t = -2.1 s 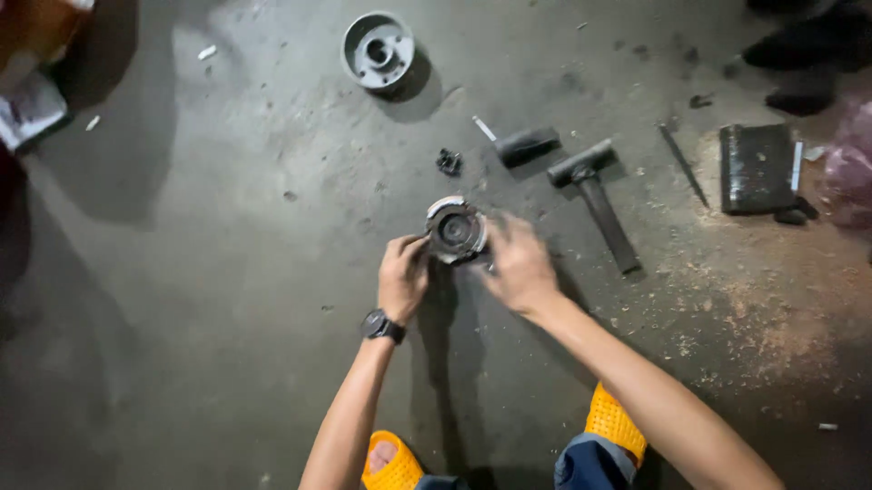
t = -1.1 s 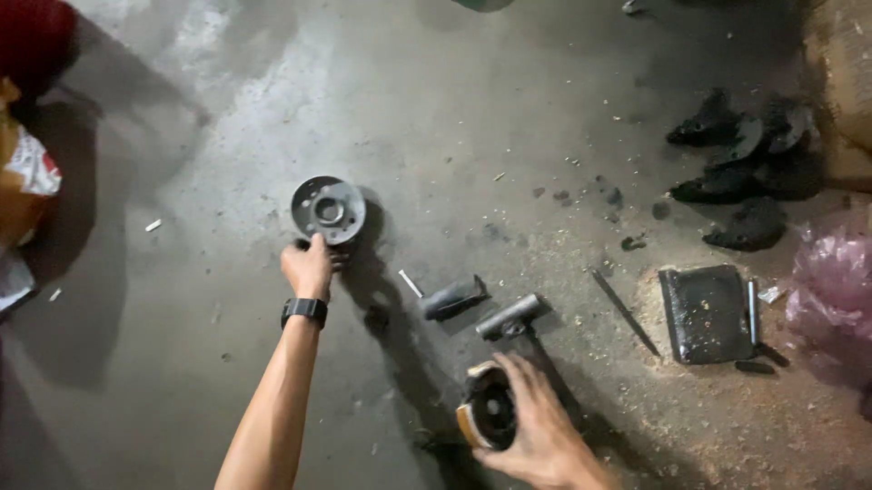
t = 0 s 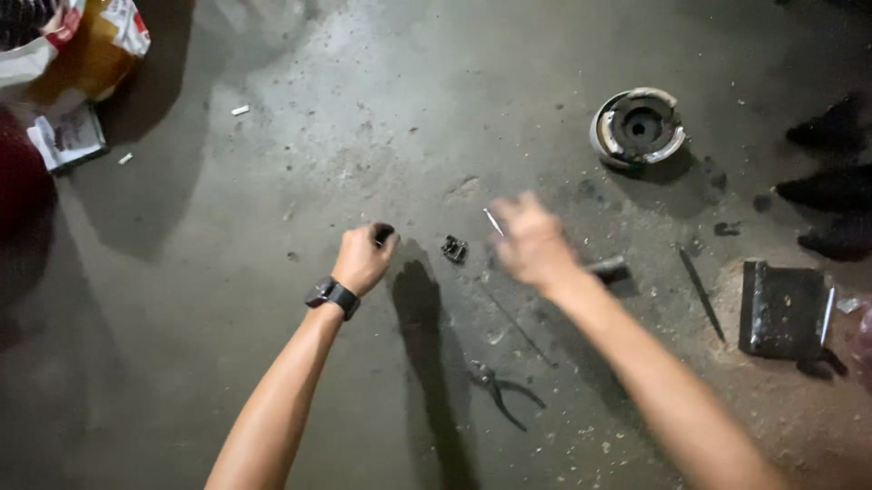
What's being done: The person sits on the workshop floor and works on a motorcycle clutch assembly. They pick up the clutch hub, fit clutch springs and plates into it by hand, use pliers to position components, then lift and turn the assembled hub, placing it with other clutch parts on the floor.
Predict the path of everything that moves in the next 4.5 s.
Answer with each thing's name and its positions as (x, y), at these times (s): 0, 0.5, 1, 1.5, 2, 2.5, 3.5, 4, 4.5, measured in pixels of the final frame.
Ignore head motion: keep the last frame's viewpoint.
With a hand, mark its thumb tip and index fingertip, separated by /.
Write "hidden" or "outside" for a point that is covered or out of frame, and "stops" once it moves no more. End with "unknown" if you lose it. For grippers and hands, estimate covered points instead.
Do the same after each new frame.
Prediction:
bunch of small black clutch springs: (454, 249) (459, 230) (463, 215) (442, 212) (533, 191) (622, 170) (646, 179) stops
dark cylindrical tool with metal pin: (523, 224) (523, 224) (523, 224) (523, 224) (523, 224) (523, 224) (523, 224) (523, 224) (586, 231)
left hand: (394, 235)/(390, 230) (378, 273)/(374, 267) (375, 273)/(370, 268) (383, 281)/(379, 275) (384, 281)/(380, 272) (395, 284)/(392, 275) (415, 258)/(411, 249) (412, 268)/(408, 260) (415, 309)/(415, 298)
right hand: (497, 239)/(501, 199) (459, 239)/(456, 227) (459, 222)/(461, 215) (451, 198)/(444, 192) (450, 219)/(453, 220) (605, 187)/(609, 169) (661, 199)/(666, 194) (640, 184)/(649, 187) (563, 241)/(579, 217)

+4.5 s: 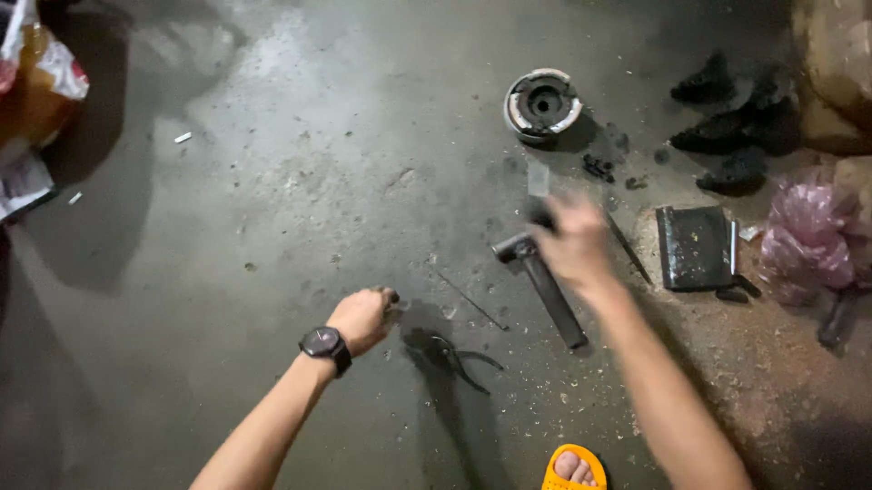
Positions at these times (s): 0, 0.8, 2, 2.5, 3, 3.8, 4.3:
dark cylindrical tool with metal pin: (541, 211) (668, 289) stops
dark-handled hammer: (545, 286) (545, 286) (545, 286) (580, 254) (556, 273) (588, 361) (588, 361)
black-handled pliers: (461, 361) (461, 361) (615, 268) hidden hidden hidden hidden
thin metal rod: (471, 301) (449, 298) (610, 259) hidden hidden hidden hidden
left hand: (393, 313)/(393, 303) (406, 294)/(400, 281) (383, 290)/(371, 283) (378, 297)/(372, 282) (435, 262)/(426, 261) (410, 187)/(416, 172) (364, 148)/(364, 145)
right hand: (528, 227)/(541, 203) (466, 303)/(465, 291) (593, 278)/(608, 255) (544, 242)/(573, 224) (522, 287)/(521, 277) (552, 234)/(559, 222) (532, 94)/(568, 86)

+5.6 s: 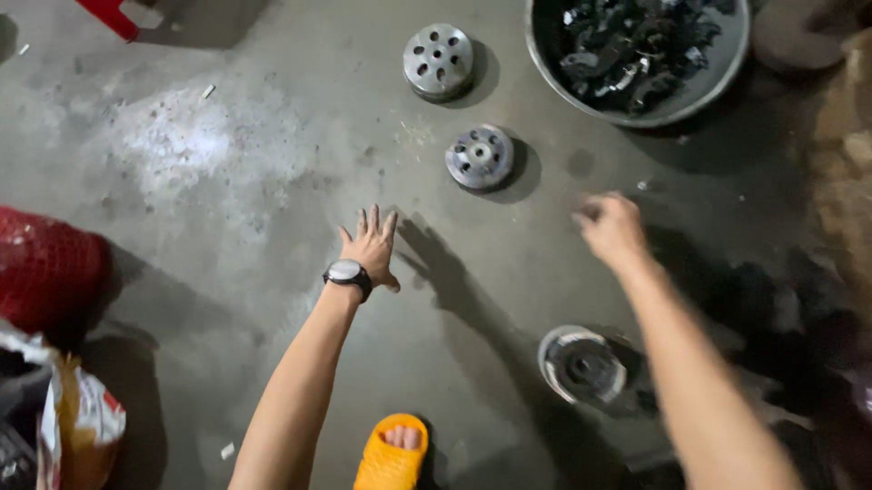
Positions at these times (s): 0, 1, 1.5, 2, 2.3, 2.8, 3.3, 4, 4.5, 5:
blue-tinted perforated clutch bell: (480, 157) (520, 193) (483, 242) (491, 247) (500, 258) (418, 183) (408, 127) stops
silver perforated clutch bell: (439, 61) (439, 61) (439, 61) (439, 61) (439, 61) (439, 61) (439, 61) (388, 23) (348, 66) (348, 66)
left hand: (396, 292)/(394, 214) (401, 294)/(407, 222) (428, 263)/(421, 260) (430, 277)/(427, 255) (402, 277)/(396, 226) (370, 255)/(364, 178) (359, 258)/(357, 186) (367, 251)/(360, 193) (369, 256)/(364, 199) (370, 252)/(367, 196)
right hand: (574, 221)/(580, 197) (571, 206)/(582, 191) (562, 245)/(529, 229) (574, 252)/(541, 237) (561, 268)/(542, 258) (425, 244)/(440, 170) (439, 144)/(484, 79) (393, 101)/(435, 18) (386, 116)/(414, 50) (432, 127)/(457, 52)

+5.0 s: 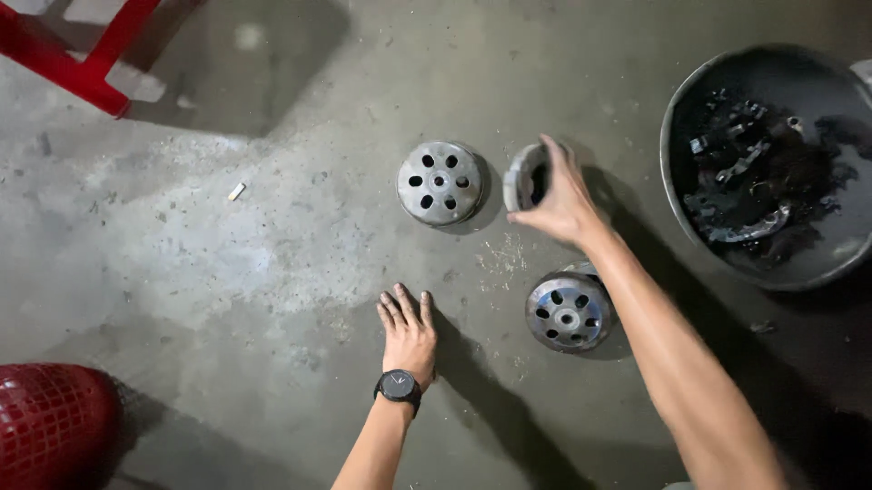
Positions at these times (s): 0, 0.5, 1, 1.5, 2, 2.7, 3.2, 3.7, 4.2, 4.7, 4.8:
grey clutch assembly with rusty ring plate: (529, 181) (566, 269) (579, 276) (563, 282) (571, 327) (558, 181) (523, 161) (523, 161) (518, 164) (547, 181) (560, 226)
left hand: (429, 363)/(421, 295) (425, 366)/(420, 297) (421, 351)/(420, 293) (423, 350)/(421, 293) (421, 337)/(422, 288) (421, 321)/(420, 277) (417, 333)/(413, 276) (415, 329)/(412, 274) (418, 338)/(412, 275) (415, 317)/(409, 260) (415, 318)/(407, 264)
right hand: (514, 227)/(548, 137) (538, 324)/(603, 238) (548, 337)/(618, 234) (551, 336)/(584, 234) (602, 302)/(575, 262) (531, 196)/(562, 146) (555, 145)/(589, 123) (554, 178)/(567, 158) (511, 206)/(507, 122) (519, 243)/(578, 126) (530, 283)/(600, 171)

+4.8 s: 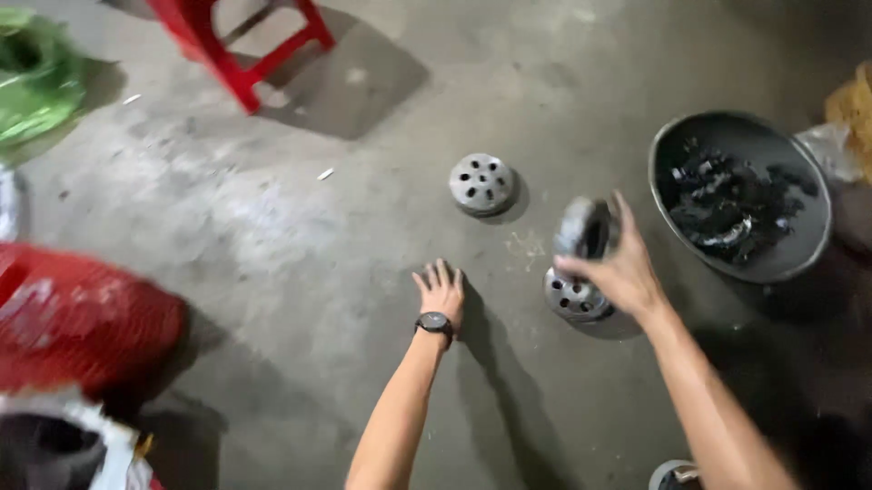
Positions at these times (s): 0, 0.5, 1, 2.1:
grey clutch assembly with rusty ring plate: (586, 235) (463, 341) (408, 387) (477, 412)
left hand: (457, 323)/(457, 277) (460, 385)/(444, 350) (393, 417)/(393, 403) (456, 423)/(458, 399)
right hand: (561, 267)/(616, 197) (469, 356)/(492, 315) (474, 407)/(470, 367) (504, 426)/(507, 399)

